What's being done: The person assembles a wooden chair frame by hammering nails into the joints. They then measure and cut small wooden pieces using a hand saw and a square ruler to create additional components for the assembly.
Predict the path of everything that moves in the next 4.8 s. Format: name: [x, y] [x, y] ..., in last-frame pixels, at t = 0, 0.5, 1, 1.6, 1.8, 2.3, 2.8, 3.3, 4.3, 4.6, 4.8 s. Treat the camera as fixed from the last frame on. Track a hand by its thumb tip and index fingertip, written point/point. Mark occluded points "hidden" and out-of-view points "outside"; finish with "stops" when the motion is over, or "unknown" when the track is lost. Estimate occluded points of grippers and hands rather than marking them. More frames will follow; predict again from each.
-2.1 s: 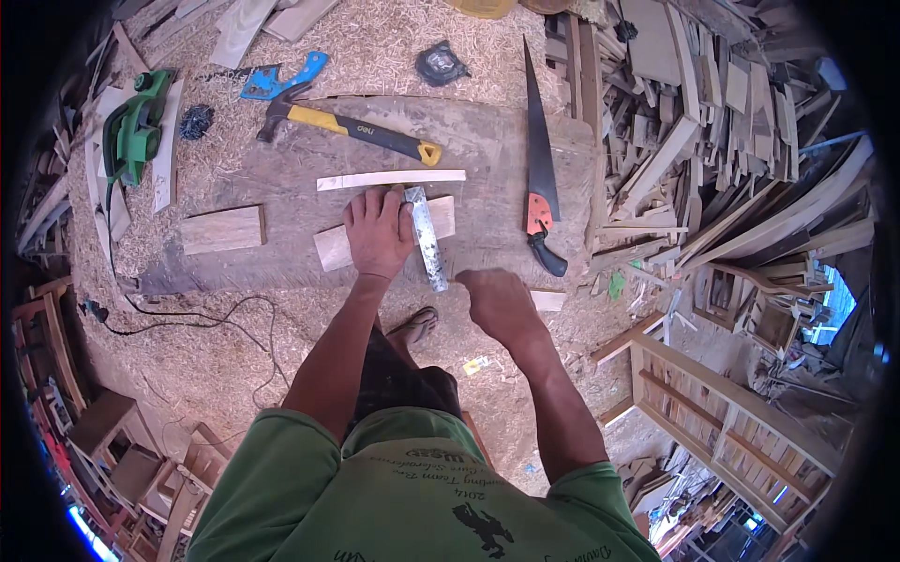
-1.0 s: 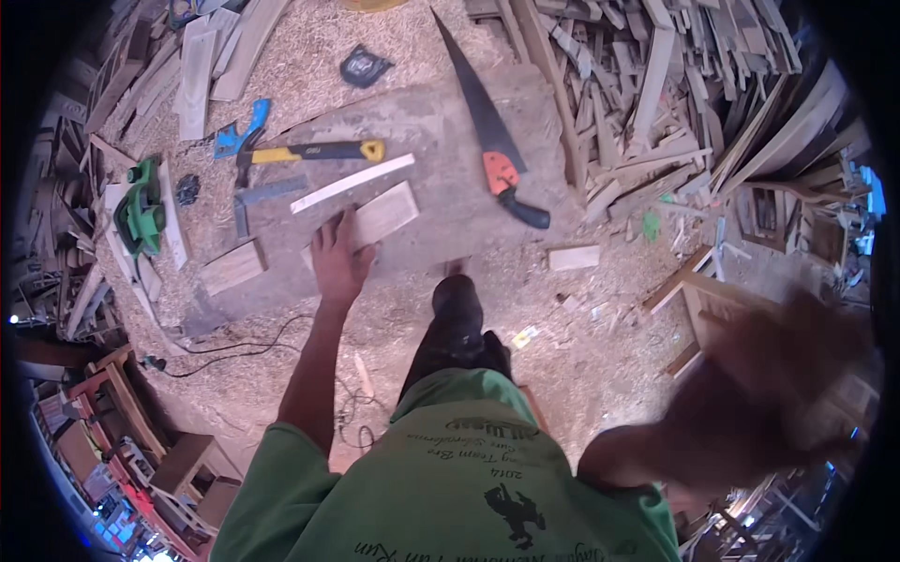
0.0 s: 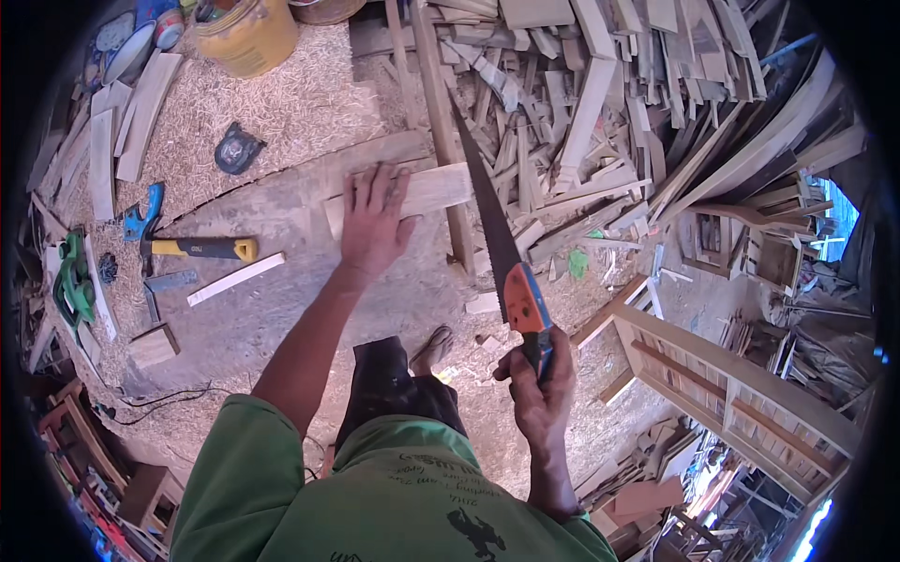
hand saw with orange and black handle: [503, 253] [483, 258] [477, 238] [496, 277] [469, 212] [470, 212] [468, 203] [465, 196] [465, 194] [488, 276] [463, 194]
left hand: [414, 218]/[405, 170] [427, 161]/[399, 149] [430, 167]/[401, 152] [429, 166]/[398, 151] [434, 167]/[403, 153] [431, 166]/[410, 157] [431, 167]/[412, 156] [433, 165]/[413, 158] [434, 164]/[415, 158] [422, 168]/[406, 161] [431, 165]/[415, 158]
right hand: [514, 354]/[531, 322] [497, 337]/[515, 302] [510, 318]/[513, 297] [526, 358]/[528, 338] [496, 283]/[499, 276] [497, 281]/[501, 287] [494, 267]/[497, 268] [490, 267]/[496, 262] [492, 260]/[497, 261] [520, 355]/[518, 352] [486, 263]/[490, 260]

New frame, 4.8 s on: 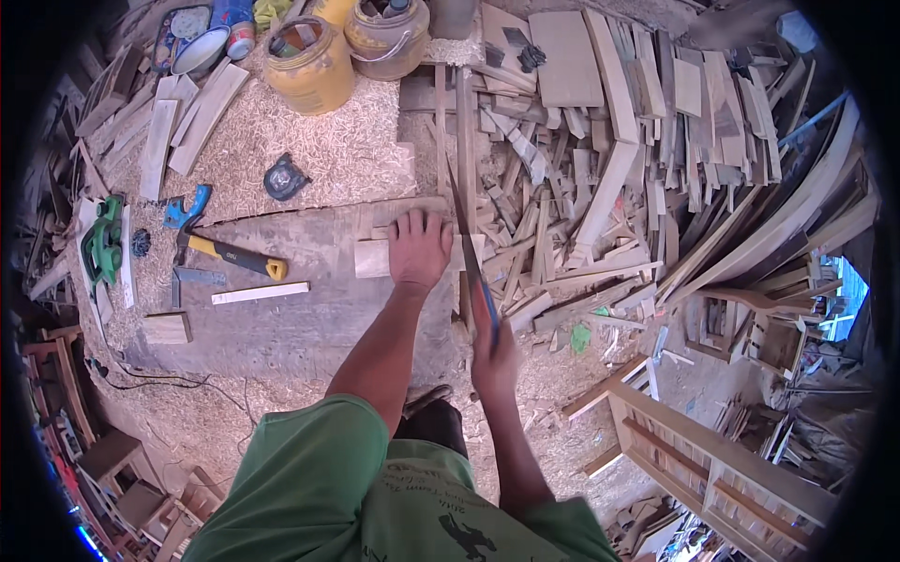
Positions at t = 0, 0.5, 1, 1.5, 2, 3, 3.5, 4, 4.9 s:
hand saw with orange and black handle: [472, 260] [473, 267] [474, 277] [470, 268] [468, 266] [467, 254] [469, 278] [467, 271] [470, 301]
right hand: [482, 324]/[487, 322] [485, 337]/[490, 338] [483, 348]/[488, 353] [479, 339]/[483, 340] [471, 329]/[479, 324] [471, 310]/[477, 308] [472, 345]/[478, 337] [466, 330]/[476, 323] [470, 366]/[477, 357]

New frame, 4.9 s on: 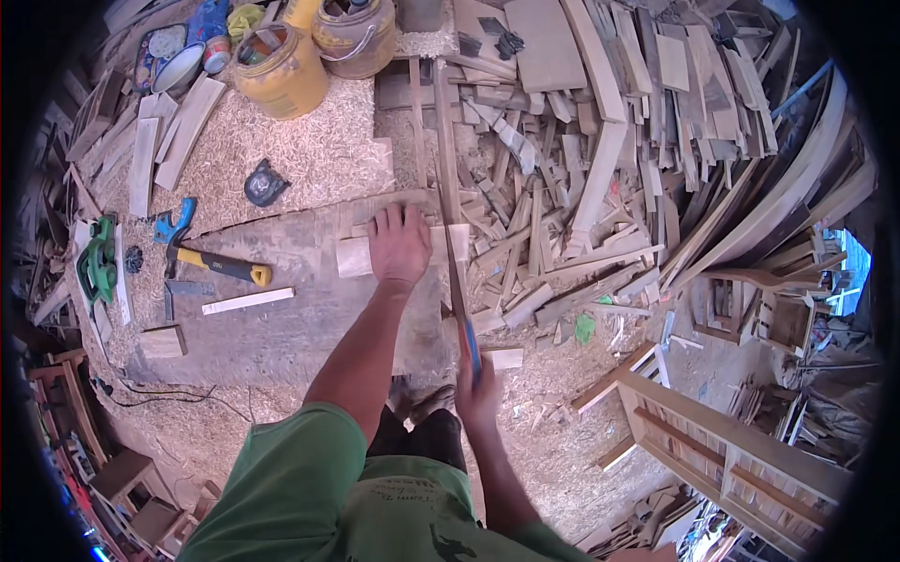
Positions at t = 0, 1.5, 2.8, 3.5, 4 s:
hand saw with orange and black handle: [458, 295] [452, 290] [465, 344] [463, 317] [462, 308]
right hand: [462, 363]/[470, 354] [451, 359]/[464, 351] [479, 428]/[486, 416] [468, 378]/[474, 378] [470, 375]/[477, 378]

